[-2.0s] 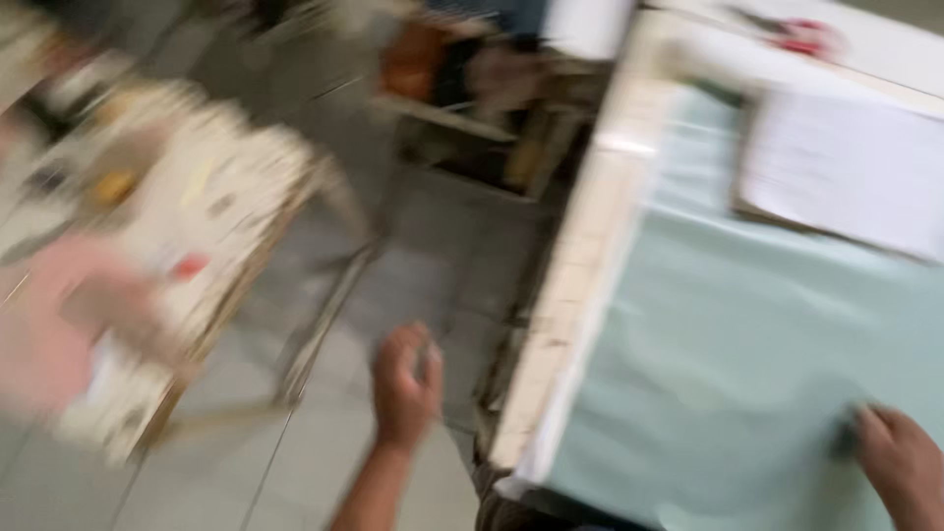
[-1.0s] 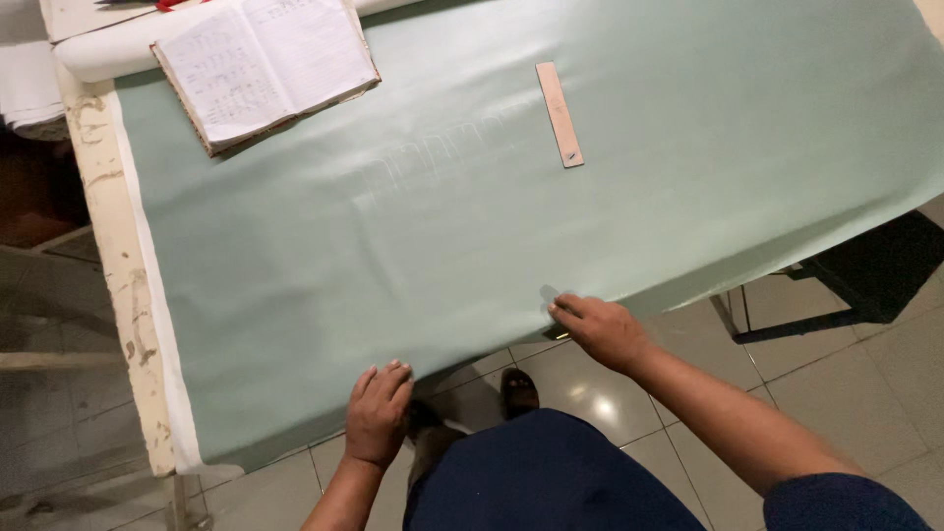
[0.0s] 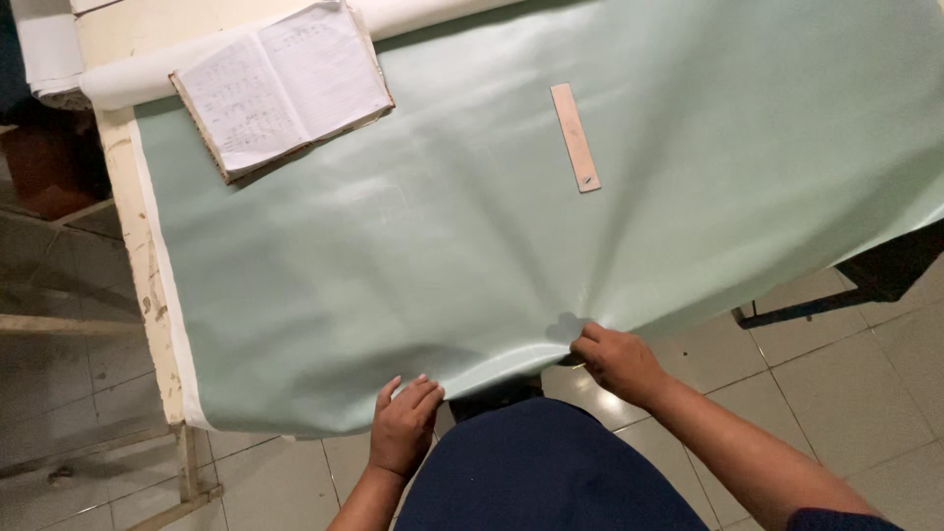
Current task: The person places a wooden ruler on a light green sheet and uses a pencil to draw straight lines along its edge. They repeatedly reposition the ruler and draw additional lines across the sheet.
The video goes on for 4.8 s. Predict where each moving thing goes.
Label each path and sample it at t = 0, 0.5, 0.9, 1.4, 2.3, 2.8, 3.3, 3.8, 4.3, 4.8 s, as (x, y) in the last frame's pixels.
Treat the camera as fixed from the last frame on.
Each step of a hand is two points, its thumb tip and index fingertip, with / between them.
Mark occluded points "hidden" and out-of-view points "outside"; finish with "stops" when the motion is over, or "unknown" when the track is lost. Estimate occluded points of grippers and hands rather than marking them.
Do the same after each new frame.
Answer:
wooden ruler: (575, 137) (575, 137) (575, 137) (558, 165) (363, 255) stops
thin yellowish pencil: hidden hidden hidden (615, 192) hidden hidden outside (421, 56) (423, 150) (425, 244)
light green sheet with rolled white end: (524, 207) (527, 206) (515, 186) (485, 177) (485, 177) (490, 175) (497, 167) (509, 185) stops
open notebook: (283, 89) (283, 89) (283, 89) (283, 89) (335, 124) (347, 150) (353, 162) (330, 48) (322, 58) (322, 58)
left hand: (434, 402)/(441, 390) (445, 431)/(449, 420) (434, 400)/(426, 378) (376, 319)/(353, 290) (263, 173)/(229, 175) (263, 170)/(249, 166) (251, 168)/(250, 160) (220, 46)/(216, 37) (239, 224)/(219, 198) (282, 313)/(249, 271)
right hand: (584, 356)/(579, 349) (589, 388)/(589, 384) (578, 280)/(582, 265) (586, 208)/(613, 189) (449, 108)/(468, 108) outside outside (456, 37)/(466, 51) (409, 287)/(423, 234) (421, 245)/(426, 214)

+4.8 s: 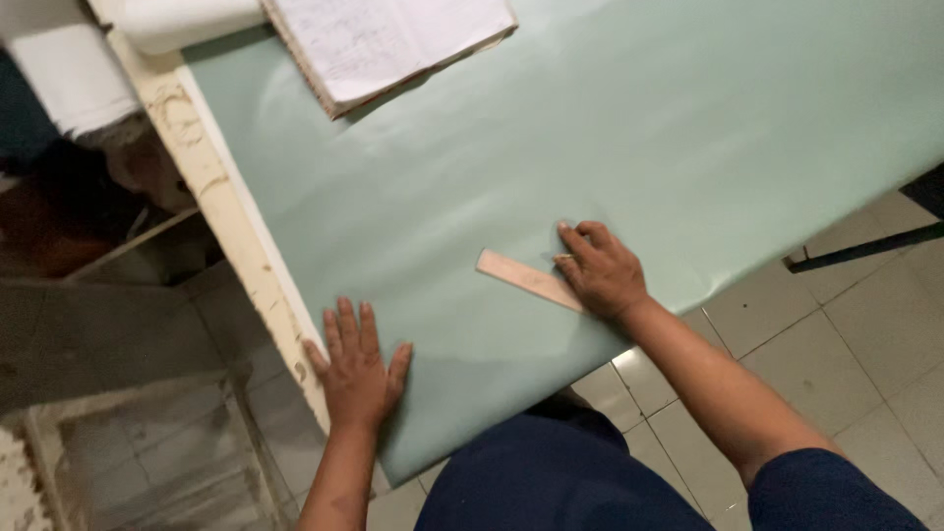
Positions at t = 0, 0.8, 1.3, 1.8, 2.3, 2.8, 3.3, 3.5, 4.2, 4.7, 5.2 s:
wooden ruler: (537, 283) (542, 278) (483, 208) (347, 277) (324, 288) (321, 289) (319, 289) (318, 288) (317, 289) (316, 288) (322, 284)
thin yellowish pencil: (563, 257) (549, 240) (541, 230) (397, 296) (389, 304) (386, 309) (384, 309) (385, 309) (386, 311) (383, 312) (322, 255)
left hand: (406, 347)/(362, 307) (373, 336)/(362, 308) (350, 328)/(339, 299) (350, 330)/(338, 305) (345, 326)/(335, 297) (338, 329)/(335, 301) (344, 330)/(333, 301) (344, 329)/(333, 300) (342, 329)/(332, 299) (345, 326)/(331, 296) (389, 320)/(368, 302)
right hand: (558, 258)/(562, 225) (579, 297)/(596, 268) (512, 235)/(527, 235) (380, 308)/(393, 287) (380, 322)/(366, 297) (378, 329)/(361, 299) (377, 330)/(357, 298) (379, 327)/(358, 297) (381, 326)/(358, 299) (380, 325)/(356, 299) (323, 271)/(322, 267)

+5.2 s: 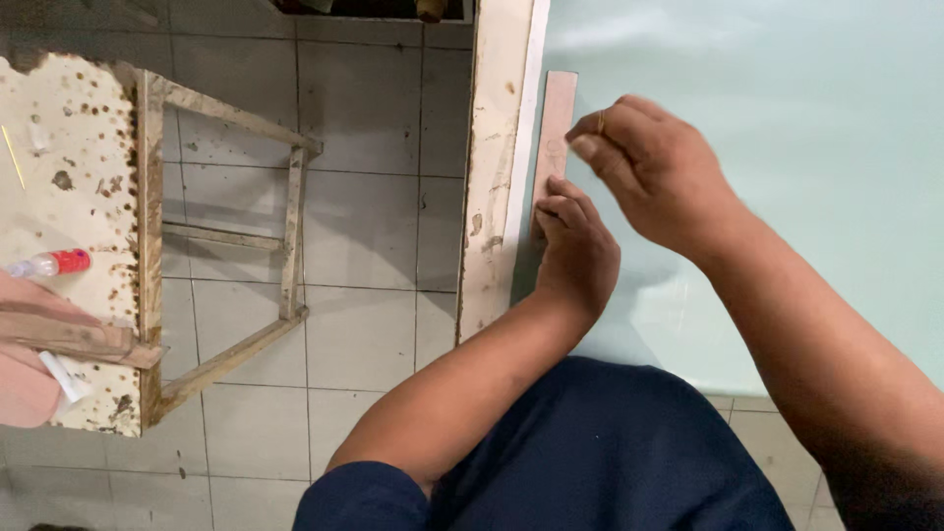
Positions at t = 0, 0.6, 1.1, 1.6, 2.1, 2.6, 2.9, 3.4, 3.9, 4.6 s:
wooden ruler: (553, 156) (560, 150) (553, 156) (552, 141) (552, 157) (552, 155) (552, 156) (559, 156) (581, 160) (579, 159)
thin yellowish pencil: (597, 128) hidden hidden (571, 46) (571, 158) (571, 248) (565, 254) hidden hidden hidden
left hand: (571, 233)/(562, 199) (607, 243)/(612, 211) (567, 218)/(570, 183) (559, 182)/(549, 159) (533, 193)/(549, 166) (532, 211)/(550, 159) (534, 212)/(552, 161) (537, 217)/(566, 138) (558, 217)/(577, 134) (558, 233)/(575, 159)
right hand: (588, 150)/(580, 141) (526, 231)/(526, 226) (543, 128)/(541, 130) (555, 41)/(557, 52) (585, 72)/(587, 79) (577, 254)/(573, 248) (575, 265)/(568, 256) (610, 217)/(599, 196) (582, 250)/(592, 186) (578, 249)/(590, 185)

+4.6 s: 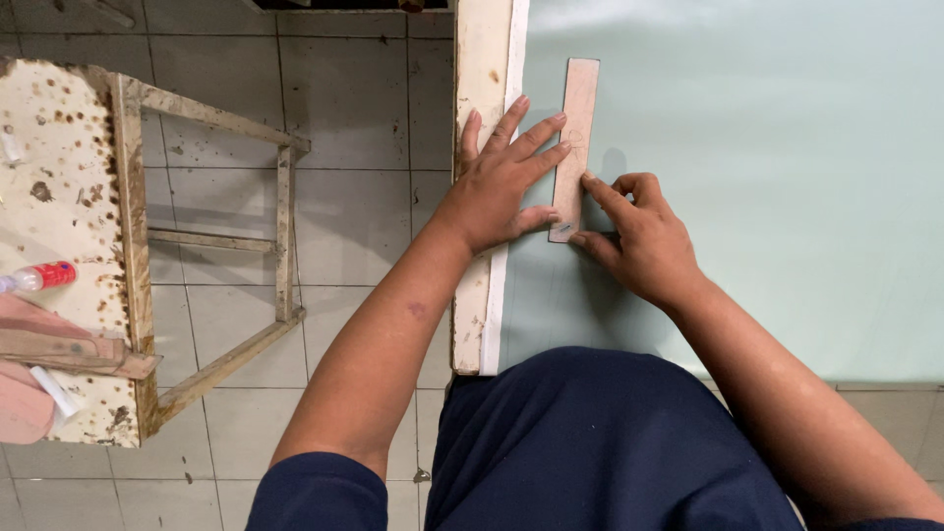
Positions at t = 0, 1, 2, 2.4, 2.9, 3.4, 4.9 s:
wooden ruler: (574, 150) (571, 152) (572, 150) (572, 148) (580, 152) (603, 152) (599, 152)
thin yellowish pencil: hidden (625, 49) (601, 198) (593, 250) hidden hidden hidden
left hand: (555, 226)/(569, 150) (555, 227)/(563, 157) (558, 222)/(565, 150) (557, 221)/(565, 149) (564, 223)/(575, 144) (585, 222)/(597, 147) (579, 221)/(588, 150)
right hand: (576, 242)/(586, 176) (630, 43)/(622, 45) (607, 178)/(607, 174) (602, 260)/(601, 253) (629, 222)/(624, 220) (605, 246)/(617, 187) (600, 249)/(611, 187)

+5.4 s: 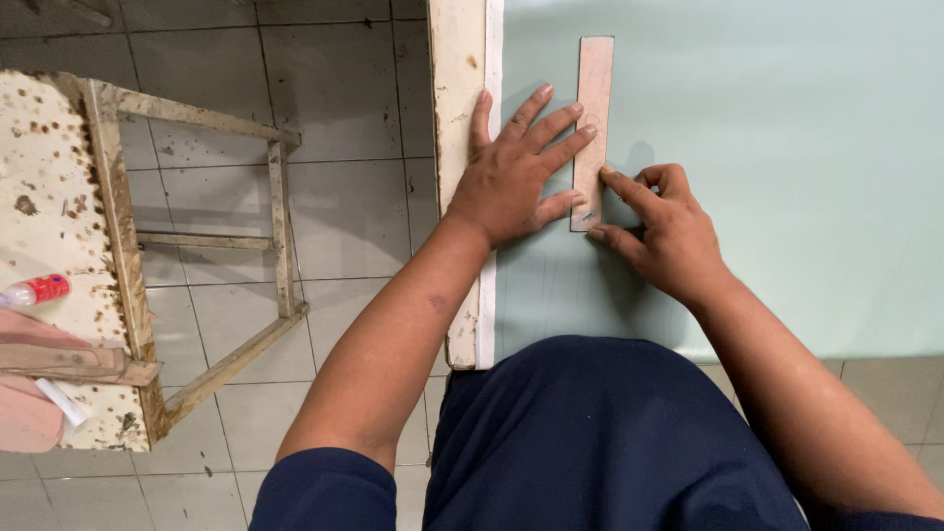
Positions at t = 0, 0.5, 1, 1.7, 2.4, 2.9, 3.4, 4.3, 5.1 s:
wooden ruler: (592, 134) (591, 135) (591, 137) (592, 137) (593, 136) (593, 135) (657, 153) (625, 133) (625, 138)
thin yellowish pencil: hidden (698, 133) (637, 21) (623, 138) (611, 237) hidden hidden hidden hidden
left hand: (580, 205)/(590, 134) (582, 208)/(587, 137) (578, 213)/(587, 140) (582, 209)/(588, 141) (582, 208)/(588, 139) (575, 206)/(566, 115) (567, 178)/(564, 119) (601, 199)/(614, 119) (600, 214)/(615, 128)
right hand: (596, 236)/(605, 171) (712, 93)/(694, 115) (636, 12)/(626, 14) (639, 91)/(639, 91) (620, 250)/(616, 240) (603, 178)/(571, 147) (673, 171)/(710, 162) (635, 225)/(641, 164) (633, 231)/(638, 171)

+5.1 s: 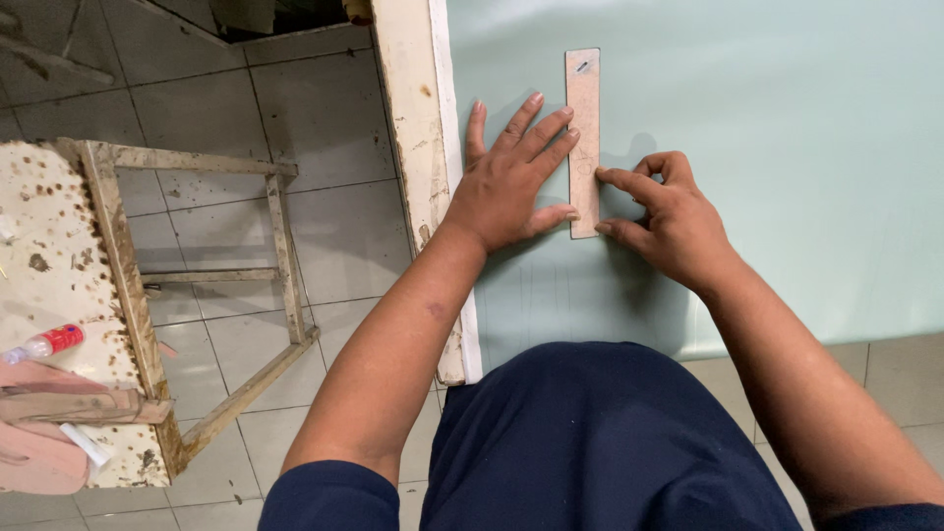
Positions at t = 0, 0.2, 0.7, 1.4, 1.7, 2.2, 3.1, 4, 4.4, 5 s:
wooden ruler: (584, 143) (584, 145) (583, 145) (584, 146) (584, 145) (584, 144) (581, 129) (591, 130) (608, 130) (607, 131)
thin yellowish pencil: hidden hidden (656, 141) (625, 38) (625, 51) (622, 239) hidden hidden (646, 190) (642, 191)
left hand: (571, 218)/(573, 135) (572, 219)/(573, 137) (575, 218)/(576, 135) (574, 220)/(584, 157) (574, 219)/(583, 155) (574, 216)/(584, 150) (571, 198)/(578, 130) (585, 188)/(584, 127) (594, 176)/(604, 123) (586, 166)/(608, 121)
right hand: (602, 232)/(600, 173) (603, 234)/(601, 176) (662, 105)/(648, 114) (618, 35)/(619, 38) (625, 51)/(627, 50) (629, 249)/(629, 243) (701, 221)/(701, 191) (684, 249)/(694, 190) (632, 218)/(634, 169) (624, 220)/(625, 166)

